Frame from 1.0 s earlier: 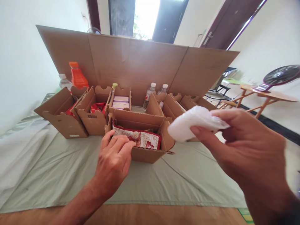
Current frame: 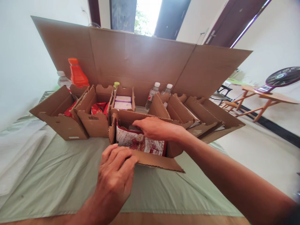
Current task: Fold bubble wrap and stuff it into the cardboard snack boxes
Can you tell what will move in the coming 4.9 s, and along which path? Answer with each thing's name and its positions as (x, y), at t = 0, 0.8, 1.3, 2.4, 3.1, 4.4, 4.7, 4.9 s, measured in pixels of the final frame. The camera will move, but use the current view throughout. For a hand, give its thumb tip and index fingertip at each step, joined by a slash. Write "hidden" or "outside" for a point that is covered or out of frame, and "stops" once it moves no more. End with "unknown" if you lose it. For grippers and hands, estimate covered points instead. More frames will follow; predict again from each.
piece of bubble wrap: (135, 128) (143, 130) (153, 127) (134, 146) (156, 146) (160, 133) (156, 121) (155, 115)
cardboard box with red-and-white snack bags: (142, 142) (144, 142) (157, 144) (138, 163) (159, 164) (160, 142) (153, 129) (152, 122)
left hand: (129, 160)/(139, 159) (125, 158)/(119, 139) (126, 175)/(119, 146) (109, 182)/(101, 158) (129, 158)/(126, 139) unknown
right hand: (144, 129)/(135, 129) (169, 159)/(168, 149) (192, 176)/(190, 162) (166, 188)/(166, 167) (178, 210)/(183, 187) (163, 168)/(164, 161) (160, 150)/(158, 147) (157, 150)/(154, 147)

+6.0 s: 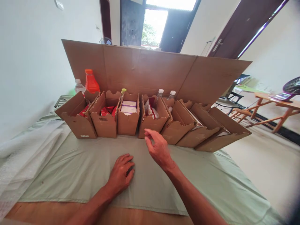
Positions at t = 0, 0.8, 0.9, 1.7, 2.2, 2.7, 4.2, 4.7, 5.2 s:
cardboard box with purple-and-white packs: (128, 116) (126, 115) (126, 117) (160, 167) (156, 161) (162, 144) (170, 142) stops
piece of bubble wrap: hidden hidden hidden hidden hidden hidden (28, 156) (30, 152) (25, 163)
left hand: (131, 169)/(135, 166) (128, 165)/(132, 165) (125, 161)/(128, 159) (109, 151)/(116, 148) (123, 162)/(125, 150) (137, 156)/(135, 142) (10, 150)/(15, 147) (23, 151)/(24, 153) (33, 150)/(35, 151)
right hand: (147, 141)/(143, 134) (133, 124)/(129, 124) (133, 126)/(129, 126) (220, 187)/(217, 172) (169, 189)/(170, 184) (177, 166)/(179, 162) unknown

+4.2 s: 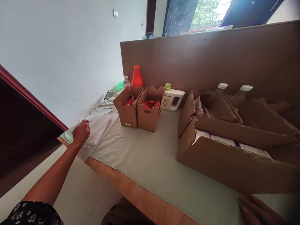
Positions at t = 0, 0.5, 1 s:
left hand: (88, 125)/(89, 124) (94, 127)/(94, 129) (104, 127)/(104, 128)

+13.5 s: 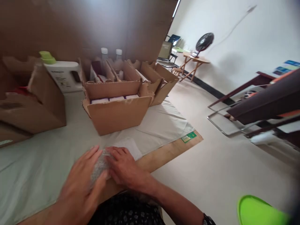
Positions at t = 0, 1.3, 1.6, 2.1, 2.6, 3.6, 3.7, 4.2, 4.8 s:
piece of bubble wrap: (110, 159) (76, 191) (91, 172) (90, 170) (92, 168) (86, 167) (89, 170) (94, 165) (97, 180)
right hand: (106, 168)/(102, 157) (115, 143)/(102, 148) (119, 166)/(103, 162) (112, 174)/(109, 179) (117, 177)/(105, 173) (102, 173)/(94, 175) (100, 176)/(93, 176) (104, 162)/(99, 163) (114, 178)/(111, 159)

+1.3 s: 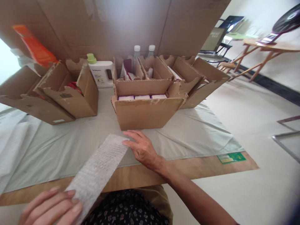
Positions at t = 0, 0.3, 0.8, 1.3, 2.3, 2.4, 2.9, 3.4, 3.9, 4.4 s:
piece of bubble wrap: (97, 174) (110, 163) (110, 160) (111, 158) (107, 156) (109, 160) (114, 157) (114, 172) (141, 157) (147, 150)
right hand: (135, 142)/(122, 143) (135, 165)/(121, 157) (128, 171)/(124, 174) (132, 176)/(121, 168) (119, 167)/(112, 166) (117, 168)/(112, 166) (122, 157)/(118, 156) (129, 176)/(129, 157) (153, 161)/(150, 159) (162, 149)/(159, 144)

